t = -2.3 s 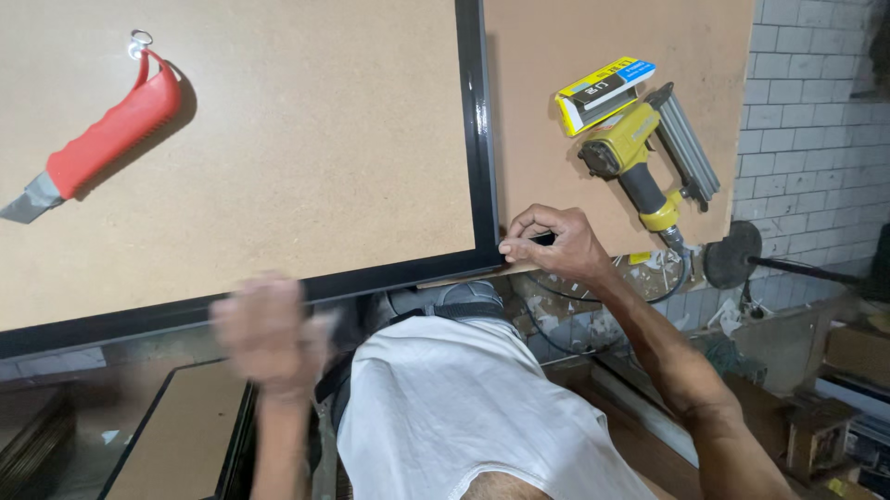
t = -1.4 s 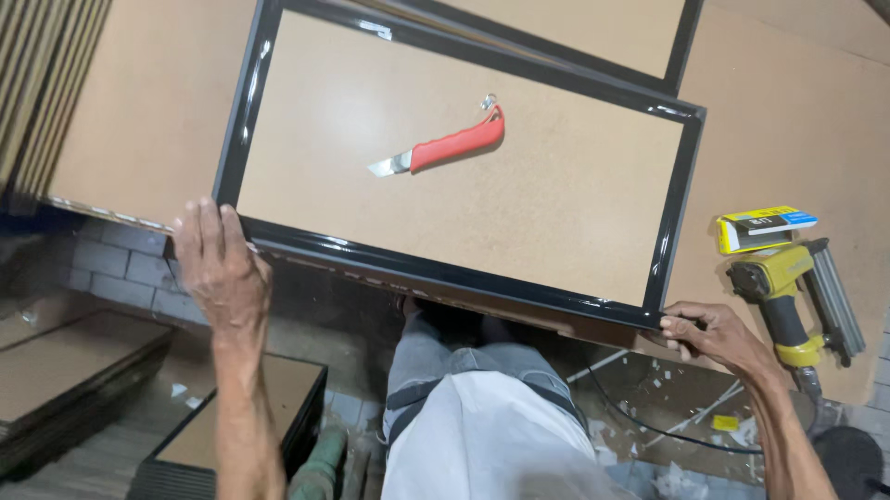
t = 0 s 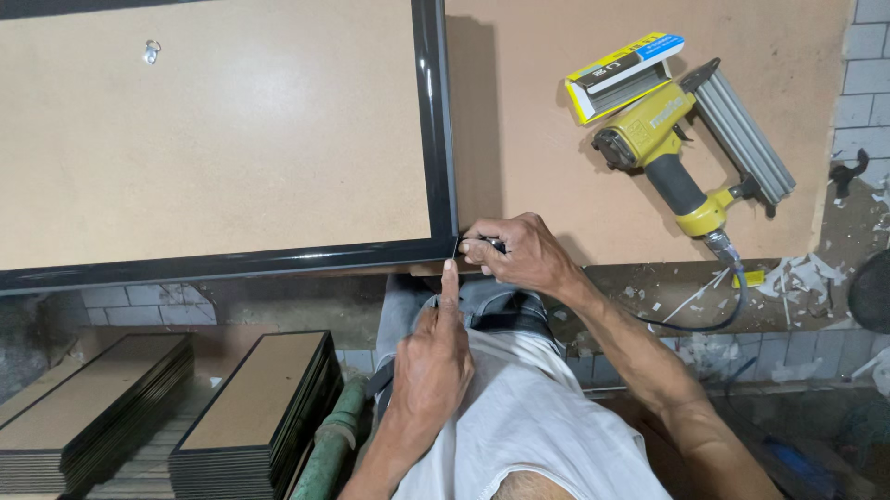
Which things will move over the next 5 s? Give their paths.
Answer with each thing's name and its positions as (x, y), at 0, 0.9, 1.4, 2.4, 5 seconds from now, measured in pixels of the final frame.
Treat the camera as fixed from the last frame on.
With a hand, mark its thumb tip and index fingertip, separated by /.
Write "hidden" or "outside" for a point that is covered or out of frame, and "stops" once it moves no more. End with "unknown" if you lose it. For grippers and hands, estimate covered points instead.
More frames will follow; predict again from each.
red utility knife: hidden outside outside (208, 101) (216, 182)
roll of black tape: (488, 247) (496, 191) (496, 130) outside (528, 11)
black picture frame with brown backing: (174, 136) (193, 136) (167, 96) outside outside
left hand: (456, 330)/(442, 264) (1, 207)/outside outside (208, 114)/(190, 65) (50, 41)/outside
right hand: (464, 244)/(468, 245) (458, 207)/(493, 172) (444, 142)/(487, 104) outside (499, 25)/(503, 13)

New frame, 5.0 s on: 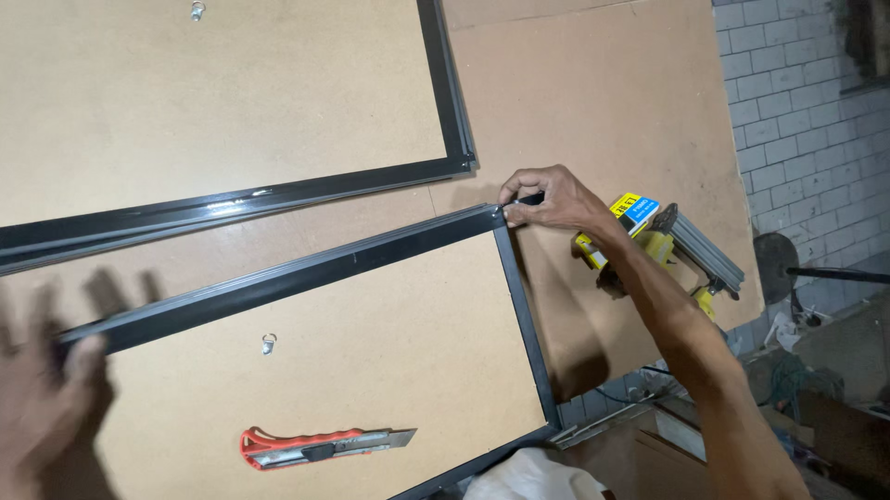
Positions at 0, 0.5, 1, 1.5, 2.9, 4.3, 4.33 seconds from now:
red utility knife: (325, 447) (325, 447) (325, 447) (327, 416) hidden (360, 380) (360, 380)
roll of black tape: (528, 200) (517, 204) (534, 193) (507, 172) (534, 190) (519, 359) (520, 361)
left hand: (106, 342)/(63, 293) (505, 218)/(501, 168) outside (348, 390)/(344, 369) (449, 278)/(424, 221) (459, 200)/(431, 173) (457, 199)/(429, 176)
right hand: (508, 213)/(506, 201) (501, 212)/(500, 202) (520, 189)/(517, 182) (479, 166)/(470, 167) (510, 191)/(516, 196) (517, 383)/(527, 332) (520, 395)/(529, 345)

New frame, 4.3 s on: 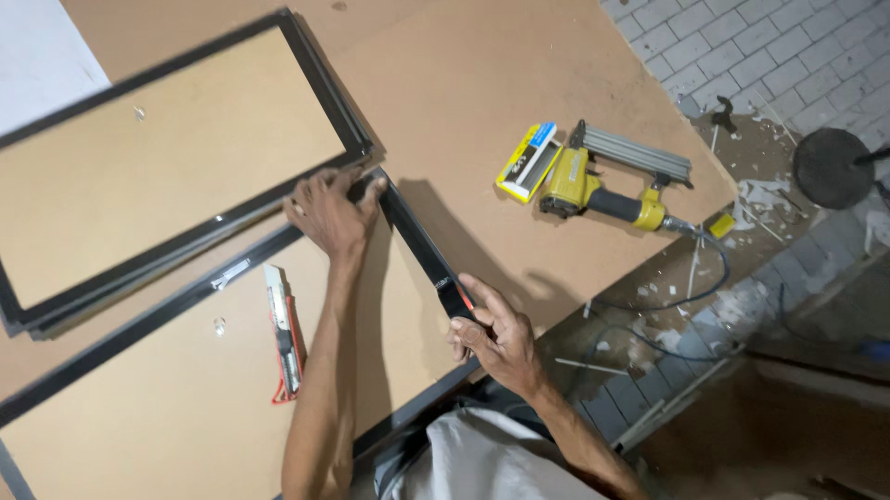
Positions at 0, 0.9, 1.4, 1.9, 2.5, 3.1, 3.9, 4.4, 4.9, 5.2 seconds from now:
red utility knife: (285, 335) (285, 335) hidden hidden (340, 326) (434, 404) (412, 337) (290, 388) stops
roll of black tape: (458, 303) (498, 378) hidden hidden (501, 380) (495, 382) (547, 348) (260, 470) outside outside
left hand: (385, 186)/(356, 176) (478, 320)/(432, 261) unknown
right hand: (462, 331)/(467, 287) (490, 379)/(494, 364) unknown

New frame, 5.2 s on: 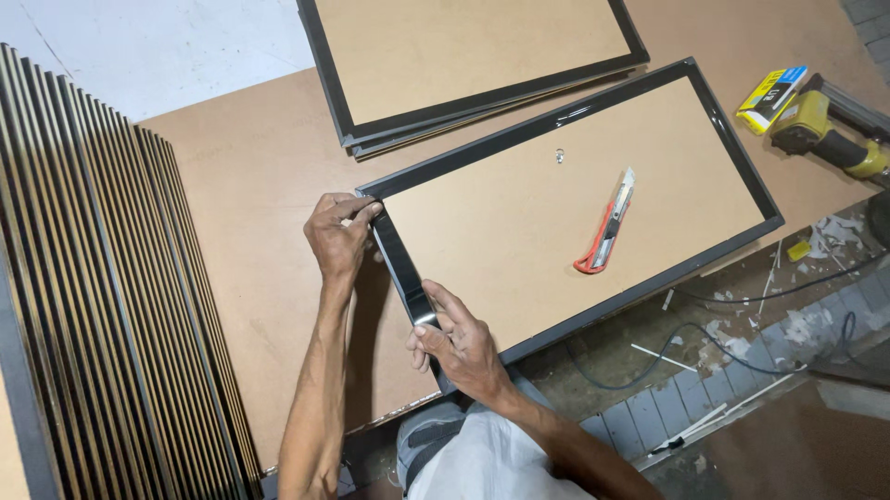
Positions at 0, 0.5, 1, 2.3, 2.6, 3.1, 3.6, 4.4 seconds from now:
red utility knife: (606, 225) (606, 225) (606, 225) (606, 225) (606, 225) (608, 208) (507, 289) hidden
roll of black tape: (424, 314) (456, 361) (481, 428) (468, 419) (462, 418) hidden hidden (465, 408)
left hand: (379, 209)/(373, 202) (384, 203)/(357, 175) (381, 198)/(369, 195) (385, 203)/(317, 167) (429, 281)/(357, 216) (614, 225)/(608, 189) (500, 294)/(530, 257) (383, 419)/(413, 375)
right hand: (423, 330)/(429, 284) (465, 381)/(469, 333) (497, 444)/(503, 418) (465, 403)/(461, 411) (452, 397)/(449, 406) unknown

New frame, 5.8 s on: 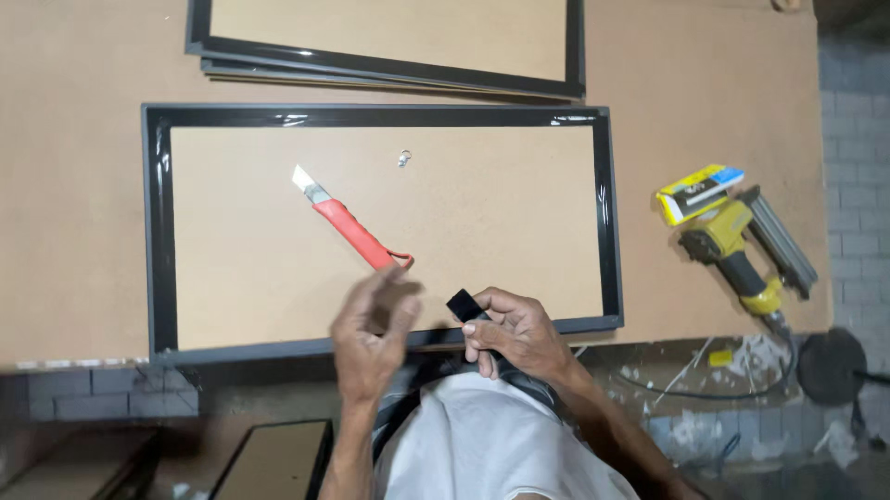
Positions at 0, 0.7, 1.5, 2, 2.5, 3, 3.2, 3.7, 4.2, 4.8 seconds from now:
red utility knife: (350, 225) (350, 225) (350, 225) (350, 225) (350, 225) (350, 225) (350, 225) (350, 225) (488, 268) (596, 353)
roll of black tape: (474, 318) (436, 332) (456, 328) (662, 320) (626, 312) (632, 307) (634, 304) (625, 301) (601, 310) (600, 317)
left hand: (400, 289)/(383, 264) (193, 347)/(181, 350) (174, 326)/(122, 334) unknown
right hand: (470, 324)/(460, 320) (431, 339)/(403, 305) (451, 330)/(423, 297) (646, 324)/(649, 312) (608, 314)/(607, 307) (607, 311)/(608, 299) (614, 304)/(614, 294) (614, 296)/(607, 290) (590, 312)/(588, 320) (585, 317)/(582, 325)

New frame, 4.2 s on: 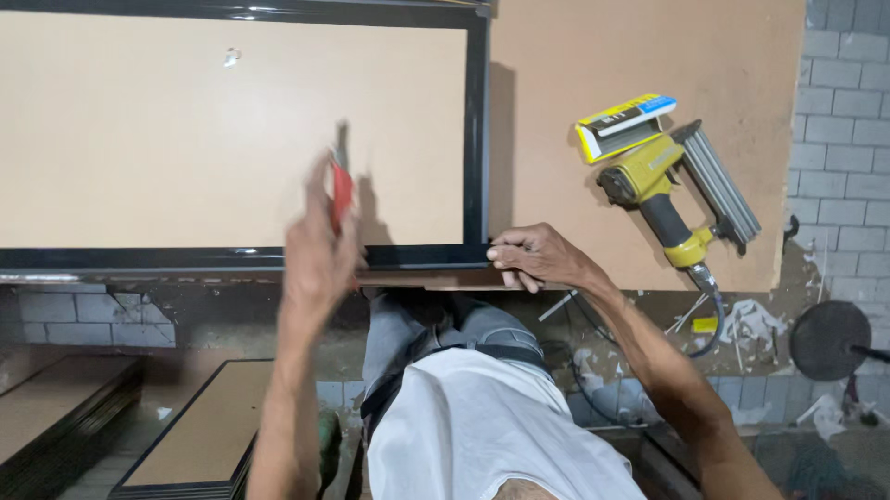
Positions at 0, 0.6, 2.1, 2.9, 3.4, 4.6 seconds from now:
red utility knife: (339, 192) (473, 292) outside outside (167, 71) (259, 197)
roll of black tape: (512, 253) (503, 259) outside (530, 2) outside (379, 50)
black picture frame with brown backing: (216, 136) (216, 136) outside outside outside outside
left hand: (349, 201)/(323, 160) (468, 347)/(462, 284) outside (98, 1)/outside (212, 107)/(182, 34) (7, 32)/outside
right hand: (498, 254)/(499, 264) (484, 257)/(485, 267) outside (503, 42)/outside outside (384, 59)/(369, 11)

